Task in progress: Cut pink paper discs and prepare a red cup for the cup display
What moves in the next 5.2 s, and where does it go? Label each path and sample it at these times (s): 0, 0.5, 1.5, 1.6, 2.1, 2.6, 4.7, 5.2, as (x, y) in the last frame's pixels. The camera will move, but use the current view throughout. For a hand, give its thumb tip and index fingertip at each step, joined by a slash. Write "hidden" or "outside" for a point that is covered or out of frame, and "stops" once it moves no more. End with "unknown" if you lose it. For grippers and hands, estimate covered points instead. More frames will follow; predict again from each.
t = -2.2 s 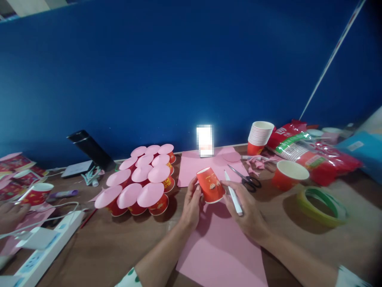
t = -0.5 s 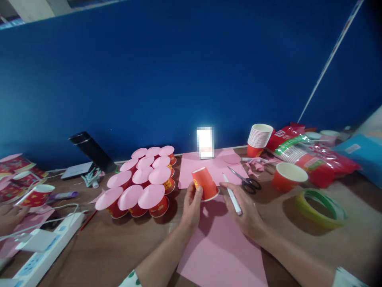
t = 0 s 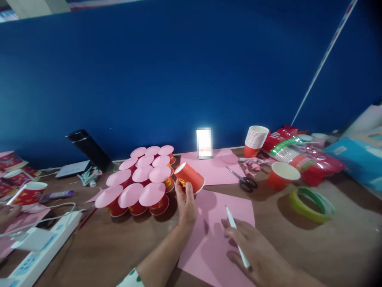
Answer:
red paper cup: (190, 178) (185, 176) (194, 179) (198, 180) (201, 183) (205, 186) stops
white marker pen: (237, 236) (234, 217) (232, 205) (232, 204) (226, 192) (228, 192) (237, 201) (238, 206)
pink paper sheet: (219, 233) (219, 222) (223, 216) stops
left hand: (187, 182)/(181, 175) (183, 181)/(175, 172) (191, 183)/(186, 174) (194, 183)/(191, 175) (196, 183)/(197, 178) (202, 185)/(200, 179) (195, 183)/(201, 181) (196, 181)/(202, 182)
right hand: (232, 244)/(225, 235) (232, 227)/(221, 214) (233, 213)/(221, 208) (232, 212)/(221, 208) (215, 196)/(213, 187) (216, 197)/(216, 188) (235, 202)/(223, 192) (227, 201)/(224, 202)

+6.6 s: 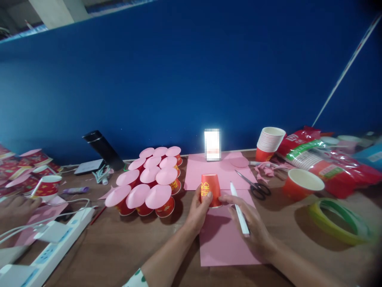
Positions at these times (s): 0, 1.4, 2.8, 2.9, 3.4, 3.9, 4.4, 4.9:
white marker pen: (240, 210) (244, 212) (240, 209) (240, 208) (239, 206) (245, 221) (244, 217) (243, 215)
right hand: (230, 208)/(222, 199) (234, 211)/(227, 201) (233, 209)/(224, 198) (233, 207)/(224, 195) (233, 206)/(225, 197) (237, 220)/(228, 209) (237, 215)/(231, 212) (236, 214)/(227, 212)

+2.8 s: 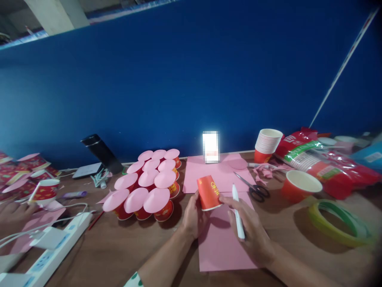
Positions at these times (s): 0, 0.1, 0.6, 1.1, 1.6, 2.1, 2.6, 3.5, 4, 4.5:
red paper cup: (209, 193) (209, 192) (207, 191) (212, 197) (213, 198) (213, 198) (213, 198) (216, 200) stops
white marker pen: (238, 212) (239, 211) (238, 209) (243, 224) (242, 220) (241, 218) (241, 221) (244, 217) (247, 212) (250, 208)
left hand: (200, 190)/(209, 189) (200, 190)/(208, 189) (200, 188)/(208, 188) (205, 192)/(208, 192) (204, 191)/(210, 195) (204, 192)/(211, 195) (205, 192)/(211, 194) (211, 193)/(215, 193) (209, 194)/(214, 193) (207, 194)/(213, 192)
right hand: (231, 212)/(222, 201) (231, 210)/(223, 198) (231, 209)/(223, 200) (235, 223)/(226, 213) (235, 218)/(229, 216) (234, 217)/(226, 215) (233, 219)/(225, 218) (236, 215)/(227, 213) (240, 208)/(233, 209) (242, 204)/(239, 207)

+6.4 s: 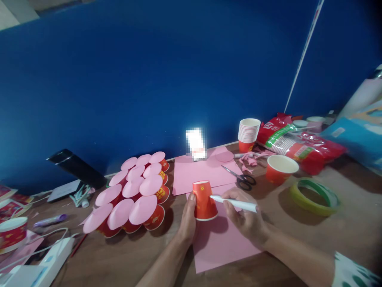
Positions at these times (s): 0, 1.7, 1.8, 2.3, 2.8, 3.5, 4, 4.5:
left hand: (194, 194)/(203, 191) (192, 189)/(202, 198) (192, 190)/(202, 199) (190, 191)/(204, 196) (195, 195)/(203, 188) stops

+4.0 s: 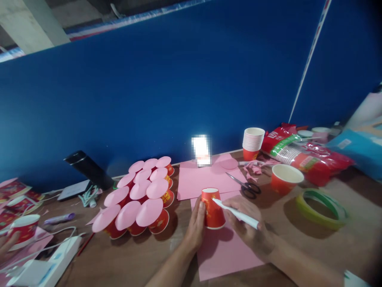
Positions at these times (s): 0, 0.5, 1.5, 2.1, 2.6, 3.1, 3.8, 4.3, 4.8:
red paper cup: (213, 208) (213, 208) (213, 208) (205, 203) stops
white marker pen: (236, 213) (236, 213) (237, 211) (236, 218) (232, 222) (231, 218) stops
right hand: (229, 211)/(223, 208) (229, 211)/(222, 208) (231, 208)/(222, 206) (228, 215)/(223, 215) (225, 219)/(218, 215) (225, 219)/(218, 212) (226, 217)/(219, 214) stops

